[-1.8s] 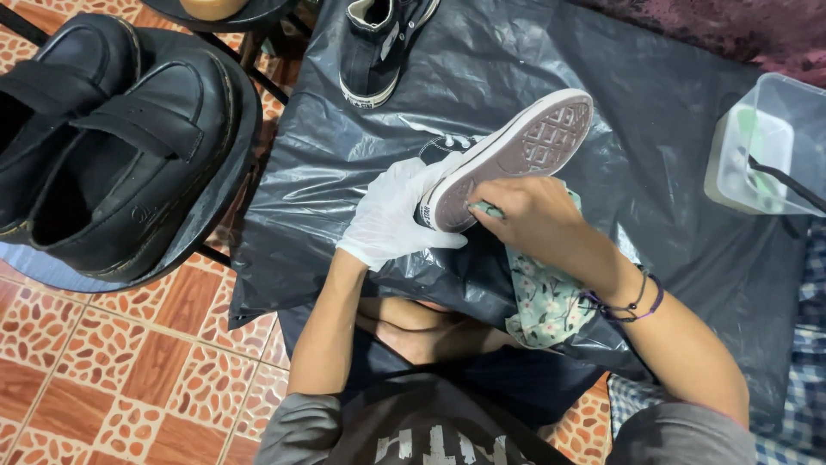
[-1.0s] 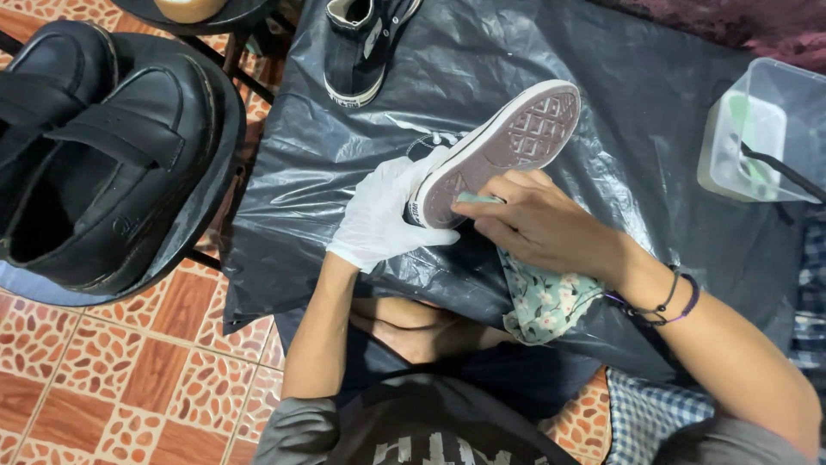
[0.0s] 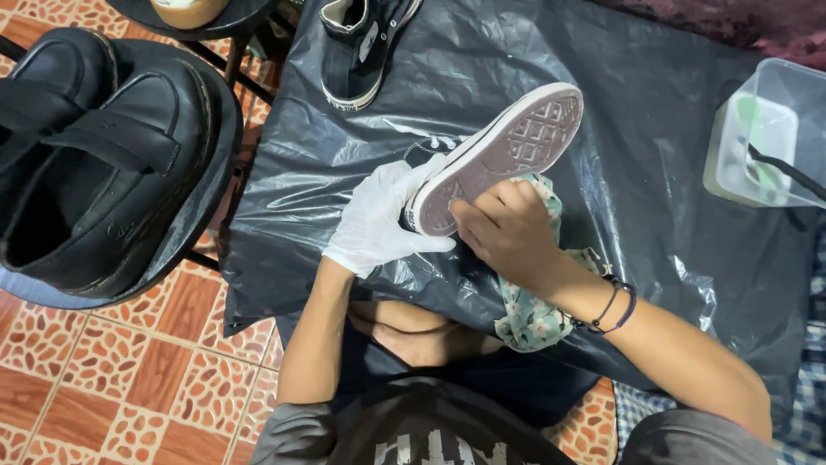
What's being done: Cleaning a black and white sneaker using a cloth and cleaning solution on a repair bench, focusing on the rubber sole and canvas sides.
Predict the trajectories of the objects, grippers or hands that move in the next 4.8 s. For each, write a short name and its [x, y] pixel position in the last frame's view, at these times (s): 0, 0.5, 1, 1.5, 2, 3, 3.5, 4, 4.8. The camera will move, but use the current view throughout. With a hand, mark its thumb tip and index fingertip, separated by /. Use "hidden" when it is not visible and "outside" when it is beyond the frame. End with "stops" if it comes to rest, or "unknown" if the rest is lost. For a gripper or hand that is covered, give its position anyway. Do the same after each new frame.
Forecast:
green floral cloth: [532, 294] [531, 298] [534, 301] [540, 300] [543, 305] [548, 304] [544, 299] [547, 300] [547, 307]
left hand: [452, 251]/[442, 162] [452, 254]/[443, 169] [456, 254]/[450, 178] [456, 252]/[451, 169] [457, 255]/[451, 167] [457, 251]/[450, 165] stops
right hand: [456, 212]/[462, 214] [460, 210]/[465, 209] [459, 214]/[464, 216] [461, 217]/[474, 218] [461, 221]/[474, 226] [463, 218]/[481, 229] [473, 203]/[490, 213] [470, 208]/[485, 214] [457, 229]/[471, 228]

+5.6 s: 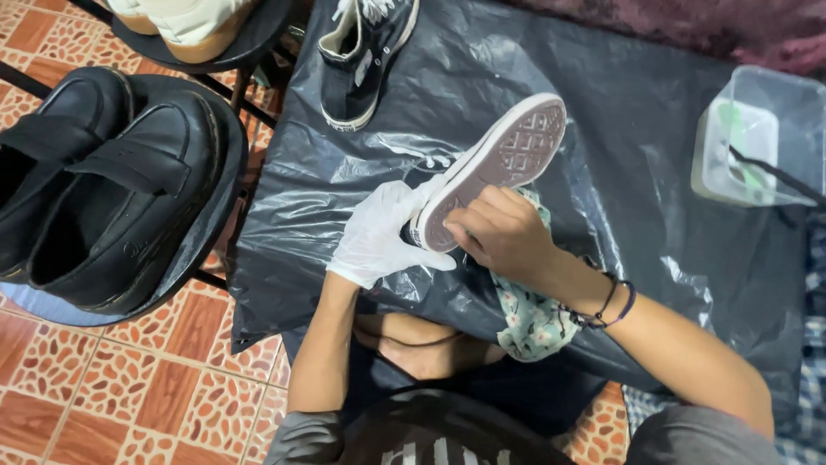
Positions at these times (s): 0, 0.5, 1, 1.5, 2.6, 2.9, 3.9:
green floral cloth: [534, 304] [533, 307] [539, 307] [520, 297] [523, 311] stops
right hand: [453, 227]/[457, 223] [453, 228]/[460, 223] [464, 242]/[469, 222] [468, 218]/[484, 203] [459, 252]/[449, 234] [457, 259]/[440, 246] [473, 258]/[438, 244]

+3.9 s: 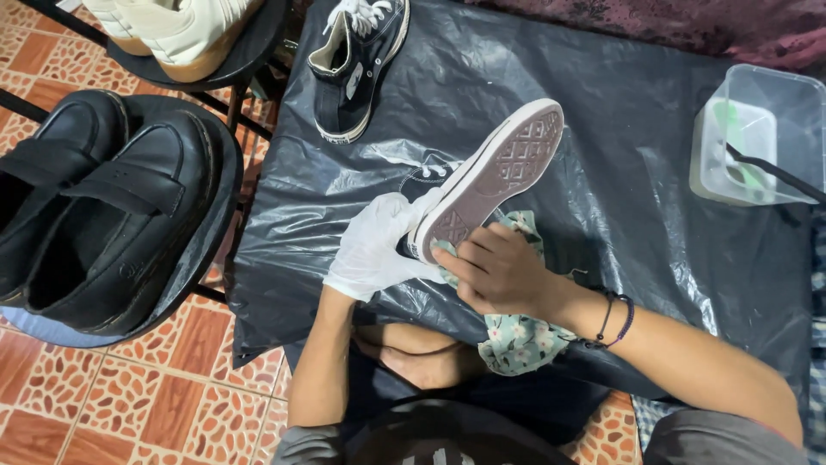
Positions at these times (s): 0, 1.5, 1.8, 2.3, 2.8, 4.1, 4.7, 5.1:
black and white canvas sneaker: [481, 178] [480, 177] [480, 178] [478, 179] [476, 182] [463, 179] [454, 177] [454, 178]
right hand: [468, 269]/[432, 256] [458, 253]/[455, 250] [454, 248]/[451, 244] [444, 252]/[443, 240] [445, 259]/[447, 249] [454, 254]/[461, 246] [448, 258]/[461, 263] [456, 253]/[461, 255]

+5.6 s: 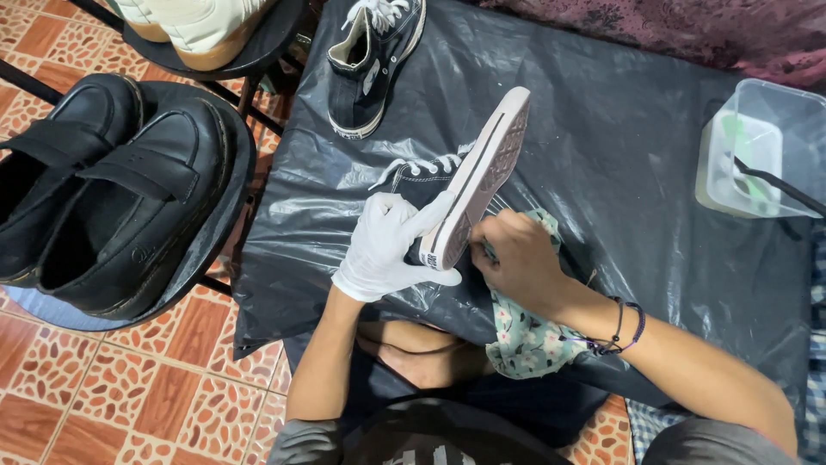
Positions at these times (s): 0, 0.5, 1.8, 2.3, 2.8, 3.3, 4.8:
green floral cloth: [530, 327] [531, 325] [528, 304] [525, 307] [532, 308] [529, 307] [522, 316]
right hand: [476, 247]/[474, 241] [470, 249]/[474, 244] [486, 238]/[476, 223] [465, 257]/[469, 237] [481, 256]/[493, 251] [484, 249]/[488, 237] [465, 250]/[476, 251]

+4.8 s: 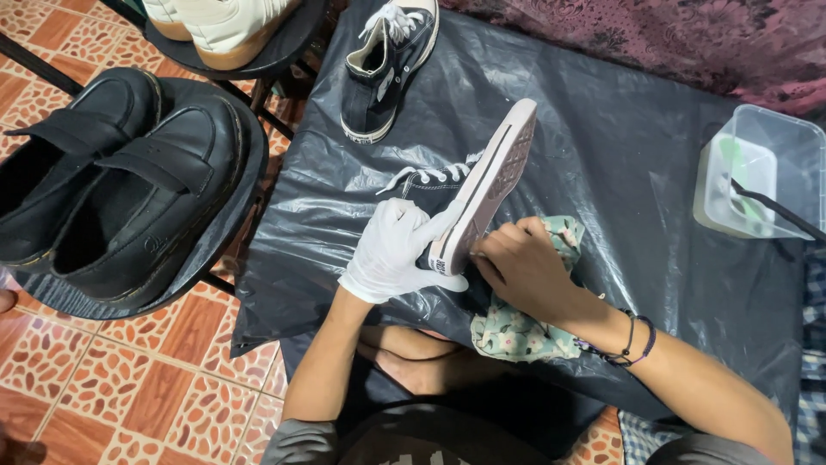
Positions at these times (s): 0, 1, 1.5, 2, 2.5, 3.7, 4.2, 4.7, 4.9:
black and white canvas sneaker: [475, 185] [477, 182] [479, 181] [477, 179] [481, 198] [499, 219] stops
green floral cloth: [524, 323] [527, 319] [535, 314] [544, 303] [532, 283] [540, 293] [538, 293] [541, 290] [545, 291]
left hand: [468, 277]/[460, 207] [466, 279]/[462, 206] [468, 277]/[451, 192] [427, 253]/[433, 189] [468, 225]/[485, 148] [531, 242]/[528, 219] [535, 240]/[530, 219] [536, 234]/[530, 217] [537, 233]/[531, 217]
right hand: [471, 256]/[481, 258] [482, 238]/[490, 238] [489, 237]/[495, 235] [516, 228]/[521, 224] [526, 200]/[527, 191] [529, 207]/[533, 203] [544, 202]/[547, 199] stops

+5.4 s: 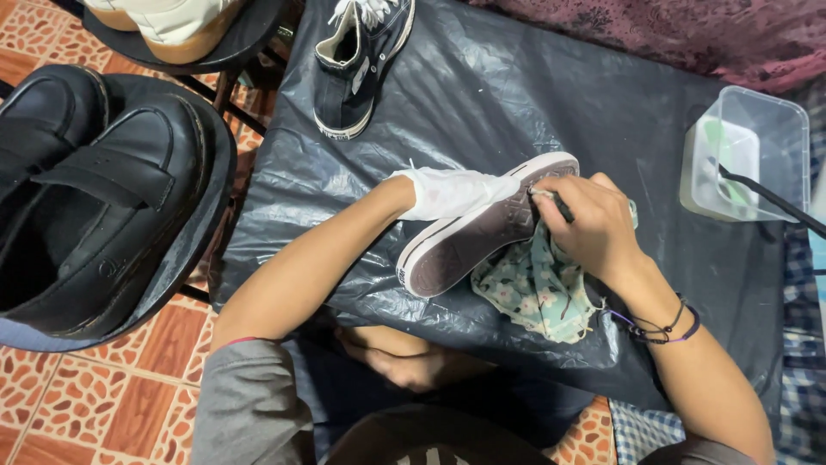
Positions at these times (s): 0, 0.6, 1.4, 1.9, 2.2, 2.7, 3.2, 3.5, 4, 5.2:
green floral cloth: [537, 284] [537, 290] [537, 288] [536, 289] [536, 293] [537, 290] [539, 294] [541, 295] [539, 295] [549, 300]
left hand: [527, 228]/[518, 211] [527, 224]/[516, 210] [532, 230]/[520, 217] [531, 225]/[519, 215] [531, 224]/[519, 214] [529, 223]/[515, 215] [529, 223]/[514, 217] [529, 220]/[514, 215] [530, 216]/[514, 214] [527, 211]/[511, 213]
right hand: [536, 198]/[537, 192] [524, 207]/[527, 205] [520, 207]/[521, 202] [515, 206]/[524, 203] [513, 208]/[521, 208] [515, 212]/[517, 208] [517, 213]/[522, 210] [516, 213]/[525, 213] [514, 212]/[521, 210] [524, 217]/[533, 218]

